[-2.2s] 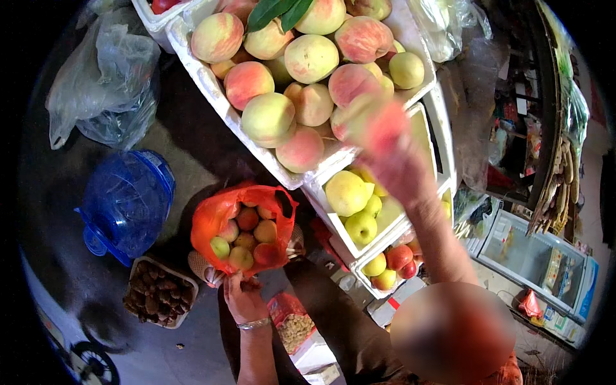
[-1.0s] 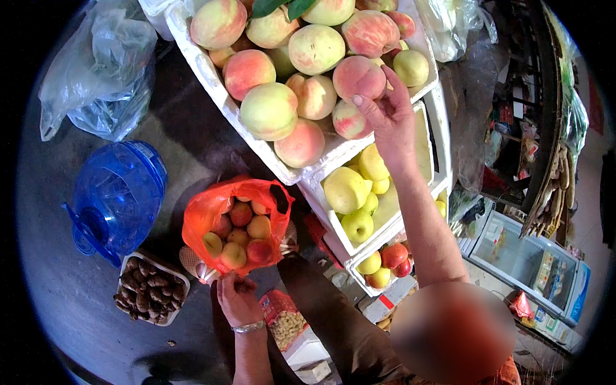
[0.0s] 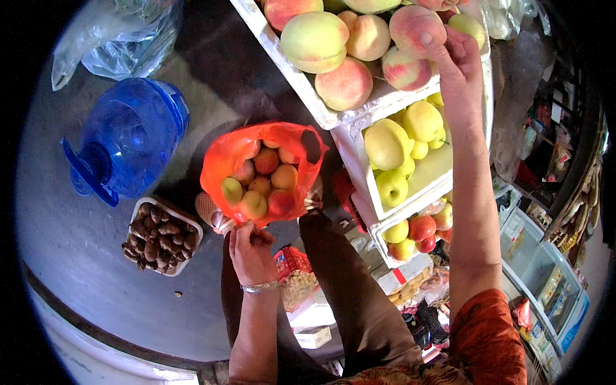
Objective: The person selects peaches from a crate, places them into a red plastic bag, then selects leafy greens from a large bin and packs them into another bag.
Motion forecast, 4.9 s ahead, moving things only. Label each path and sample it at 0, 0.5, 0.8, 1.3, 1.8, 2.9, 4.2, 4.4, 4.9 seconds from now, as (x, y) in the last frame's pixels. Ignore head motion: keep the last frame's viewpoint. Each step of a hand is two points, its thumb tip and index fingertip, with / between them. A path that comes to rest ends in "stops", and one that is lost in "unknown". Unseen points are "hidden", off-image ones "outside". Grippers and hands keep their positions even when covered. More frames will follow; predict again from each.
red plastic bag: (262, 171) (261, 170) (254, 172) (254, 172) (254, 172) (246, 170) (240, 171) (243, 169) (249, 166)
red-blushed peach: (281, 203) (280, 200) (279, 198) (322, 169) (415, 109) hidden hidden hidden hidden
yellow-orange peach: (253, 205) (253, 205) (253, 205) (250, 203) (463, 162) hidden hidden hidden hidden
left hand: (247, 223)/(248, 223) (241, 231)/(244, 239) (235, 234)/(239, 240) (245, 242)/(243, 242) (233, 224)/(236, 227) (250, 240)/(244, 228) (245, 233)/(252, 236) (241, 230)/(249, 233) (241, 229)/(249, 231)
right hand: (426, 40)/(438, 29) (275, 213)/(271, 187) (274, 206)/(271, 194) (248, 220)/(253, 197) (453, 116)/(398, 106) (240, 196)/(244, 169) (245, 154)/(251, 150) (244, 154)/(253, 150) (222, 182)/(229, 175)

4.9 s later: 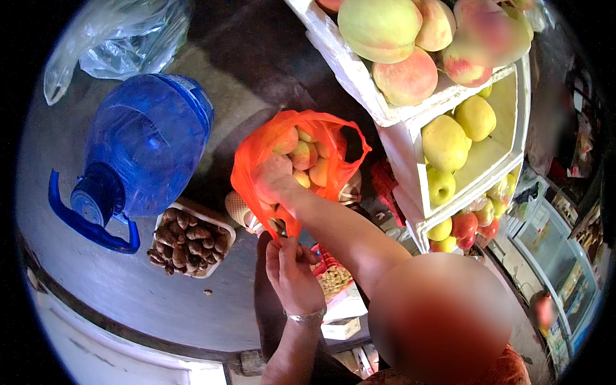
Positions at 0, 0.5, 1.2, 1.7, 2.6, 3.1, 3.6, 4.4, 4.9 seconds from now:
red plastic bag: (292, 168) (289, 164) (300, 164) (301, 165) (309, 161) (296, 170) (288, 175) (304, 166) (307, 165)
green peach with a leaf: hidden (362, 231) (532, 21) outside stops
small green peach: hidden hidden hidden (499, 68) (537, 42) (529, 20) stops
large green and red peach: hidden hidden hidden hidden hidden hidden hidden (445, 162) (513, 27)
left hand: (286, 240)/(295, 241) (289, 239)/(290, 237) (278, 220)/(281, 229) (279, 220)/(283, 229) (284, 220)/(285, 226) (291, 229)/(292, 233) (301, 239)/(306, 243) (292, 226)/(293, 230) (292, 223)/(294, 227)
right hand: (255, 182)/(262, 173) (344, 201)/(314, 171) unknown

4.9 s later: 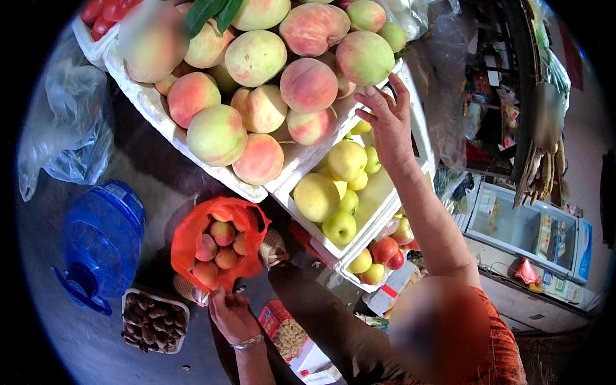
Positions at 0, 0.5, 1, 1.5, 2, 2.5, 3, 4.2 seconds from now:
large green and red peach: (365, 58) (358, 105) (357, 103) (357, 103) (354, 100) (360, 109) stops
left hand: (218, 290)/(221, 292) (219, 289)/(221, 291) (219, 291)/(222, 292) (220, 292)/(223, 292) (220, 290)/(224, 291) (226, 292)/(226, 293) (238, 301)/(235, 293) (232, 299)/(239, 300)
right hand: (373, 91)/(386, 78) (351, 124)/(379, 93) (351, 135)/(382, 100) (372, 123)/(377, 96) (342, 110)/(354, 84) (354, 122)/(354, 113) (225, 249)/(214, 236) (211, 231)/(199, 230)

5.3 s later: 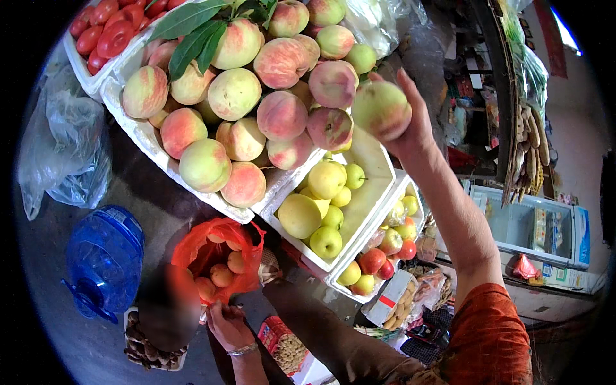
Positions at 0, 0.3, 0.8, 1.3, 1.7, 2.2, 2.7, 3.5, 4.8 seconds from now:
green and crimson peach: (381, 110) (348, 31) hidden hidden hidden hidden hidden hidden (333, 5)
yellow-green blushed peach: hidden hidden hidden hidden hidden hidden (236, 278) outside outside
pale green peach: hidden hidden hidden hidden hidden hidden (275, 292) (336, 15) (155, 4)
left hand: (215, 303)/(218, 306) (216, 299)/(220, 305) (219, 303)/(221, 303) (225, 310)/(228, 312) (224, 313)/(227, 315) (228, 312)/(234, 314) (225, 312)/(229, 315) (216, 293)/(219, 297) (219, 290)/(221, 292)
right hand: (405, 75)/(369, 78) (401, 26)/(381, 35) (276, 211)/(259, 187) (233, 278)/(223, 268) (239, 273)/(228, 261) (229, 269)/(231, 252) (244, 279)/(228, 271) outside (302, 24)/(295, 16)

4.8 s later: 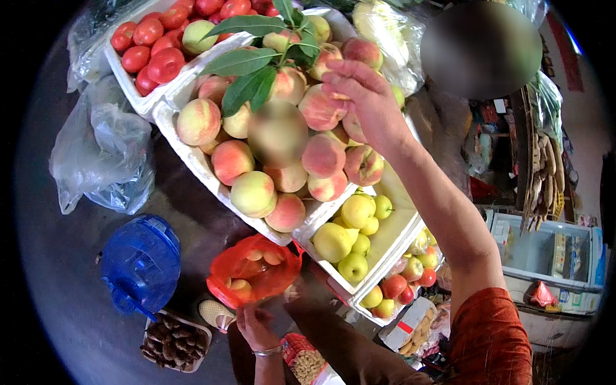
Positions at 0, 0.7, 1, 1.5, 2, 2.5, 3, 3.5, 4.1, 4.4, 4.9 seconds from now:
red plastic bag: (253, 270) (240, 277) (232, 280) (237, 276) (244, 280) (245, 334) (252, 337) (247, 318) (252, 312) (245, 303) (242, 313)
greenish peach: hidden hidden hidden hidden hidden (321, 295) (346, 91) (337, 21) (342, 24) stops
light green peach: hidden hidden hidden hidden hidden (307, 322) (365, 109) (320, 41) (294, 40) (298, 40) (310, 38)
left hand: (248, 304)/(250, 305) (250, 316)/(251, 317) (246, 325)/(251, 327) (252, 320)/(255, 325) (256, 321)/(259, 326) outside outside outside outside outside outside/(324, 383)
right hand: (337, 79)/(330, 69) (267, 283)/(263, 265) (244, 270)/(247, 252) (253, 270)/(253, 258) (257, 282)/(253, 278) (352, 302)/(301, 289) (373, 134)/(370, 93) (334, 55)/(327, 28) (305, 52)/(290, 23) (304, 45)/(292, 30) (202, 41)/(192, 30)

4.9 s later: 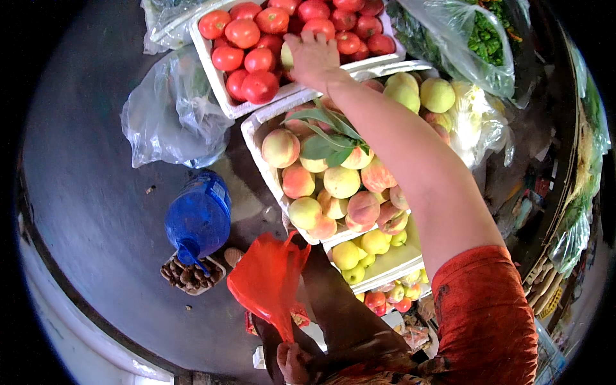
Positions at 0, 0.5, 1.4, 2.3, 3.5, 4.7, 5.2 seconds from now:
red plastic bag: (267, 279) (270, 283) (263, 289) (244, 292) (237, 297) (234, 307) (246, 302)
sprig of green leaves: (329, 137) (329, 137) (333, 126) (316, 92) (319, 97) stops
pale green peach: (291, 55) (406, 86) (399, 100) stops
red and yellow peach: (298, 181) (298, 181) (298, 181) (298, 181) (281, 180) stops
left hand: (294, 346)/(296, 344) (287, 349)/(289, 351) (285, 357)/(287, 360) (269, 355)/(271, 359) (255, 356)/(257, 356) (258, 364)/(259, 367) outside
right hand: (301, 60)/(293, 41) (402, 98)/(424, 72) (354, 149)/(357, 136) (315, 135)/(325, 103) (278, 197)/(281, 165) (286, 218)/(288, 195) (260, 292)/(256, 284)

